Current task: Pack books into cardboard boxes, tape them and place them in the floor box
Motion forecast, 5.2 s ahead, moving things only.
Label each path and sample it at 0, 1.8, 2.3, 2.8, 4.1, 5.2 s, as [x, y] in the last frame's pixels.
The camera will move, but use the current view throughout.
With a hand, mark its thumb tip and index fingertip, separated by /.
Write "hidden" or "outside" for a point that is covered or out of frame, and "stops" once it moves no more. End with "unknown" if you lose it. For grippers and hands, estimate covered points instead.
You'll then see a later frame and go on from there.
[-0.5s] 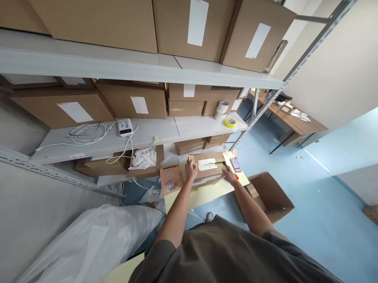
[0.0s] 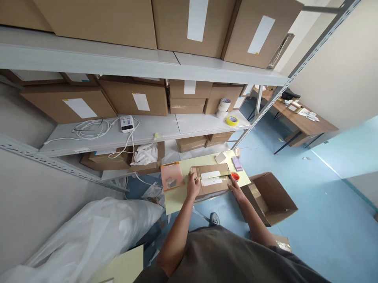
small cardboard box with white labels: [211, 178] [214, 180] [214, 180] [217, 180] [223, 183] [224, 184]
orange and blue tape dispenser: [234, 177] [234, 177] [233, 173] hidden [228, 181] [235, 179]
left hand: [198, 178]/[197, 172] [203, 179]/[199, 176] [203, 182]/[199, 179] [207, 182]/[203, 179] [211, 174]/[214, 179] [200, 181]/[201, 183]
right hand: [228, 182]/[228, 176] [228, 177]/[225, 173] [232, 174]/[232, 172] unknown

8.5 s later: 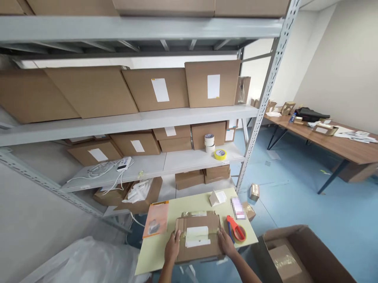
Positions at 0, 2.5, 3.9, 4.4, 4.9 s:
small cardboard box with white labels: [198, 237] [194, 217] [196, 216] stops
right hand: [218, 230]/[216, 226] [213, 232]/[214, 217] [211, 227]/[211, 211] [217, 225]/[214, 207] unknown

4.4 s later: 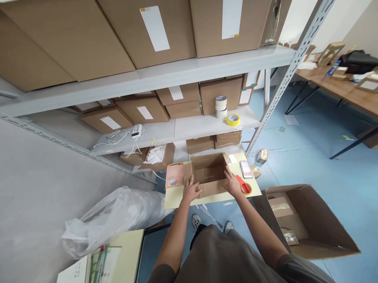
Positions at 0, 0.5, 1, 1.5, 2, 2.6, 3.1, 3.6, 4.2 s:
small cardboard box with white labels: [209, 175] [207, 173] [204, 176] [200, 177] [198, 177] [195, 181] [195, 182] [195, 187] [195, 186]
left hand: [201, 190]/[198, 182] [194, 190]/[192, 190] [195, 183]/[192, 183] [207, 152]/[207, 154] [206, 151]/[206, 153] [210, 158]/[216, 153] [215, 174]/[212, 180] [217, 180]/[216, 180] [217, 182]/[216, 183]

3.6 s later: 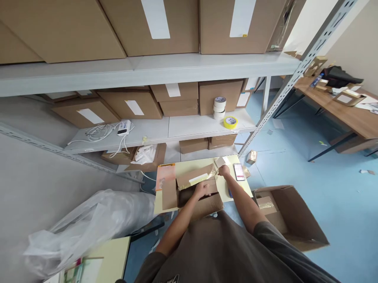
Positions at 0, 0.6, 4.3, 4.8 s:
small cardboard box with white labels: [190, 193] [190, 191] [198, 182] [198, 182]
right hand: [218, 171]/[218, 172] [217, 164]/[217, 163] unknown

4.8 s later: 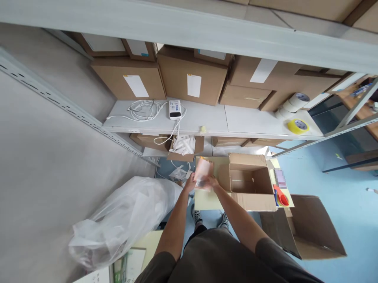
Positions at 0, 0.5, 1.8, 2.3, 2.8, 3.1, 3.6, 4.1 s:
small cardboard box with white labels: [250, 182] [250, 182] [250, 182] [250, 181] [244, 178] [246, 178] [246, 174] [243, 171]
orange-pink book: [203, 174] [195, 172] [260, 177] [260, 183] [260, 183] [260, 183] hidden hidden
left hand: [198, 181]/[197, 173] [187, 184]/[185, 173] [263, 190]/[258, 190] unknown

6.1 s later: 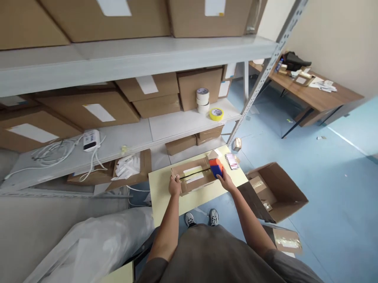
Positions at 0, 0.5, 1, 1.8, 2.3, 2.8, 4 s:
orange and blue tape dispenser: [216, 167] [180, 177] [184, 180] [197, 171] [197, 171] [197, 169] [213, 164]
left hand: [177, 176]/[175, 177] [177, 177]/[174, 176] [181, 170]/[184, 170] [162, 177]/[167, 178] unknown
right hand: [216, 175]/[217, 169] [189, 179]/[191, 176] [191, 180]/[192, 177] [201, 169]/[206, 169] [201, 169]/[207, 168] [200, 169]/[206, 169] [208, 166]/[214, 165]

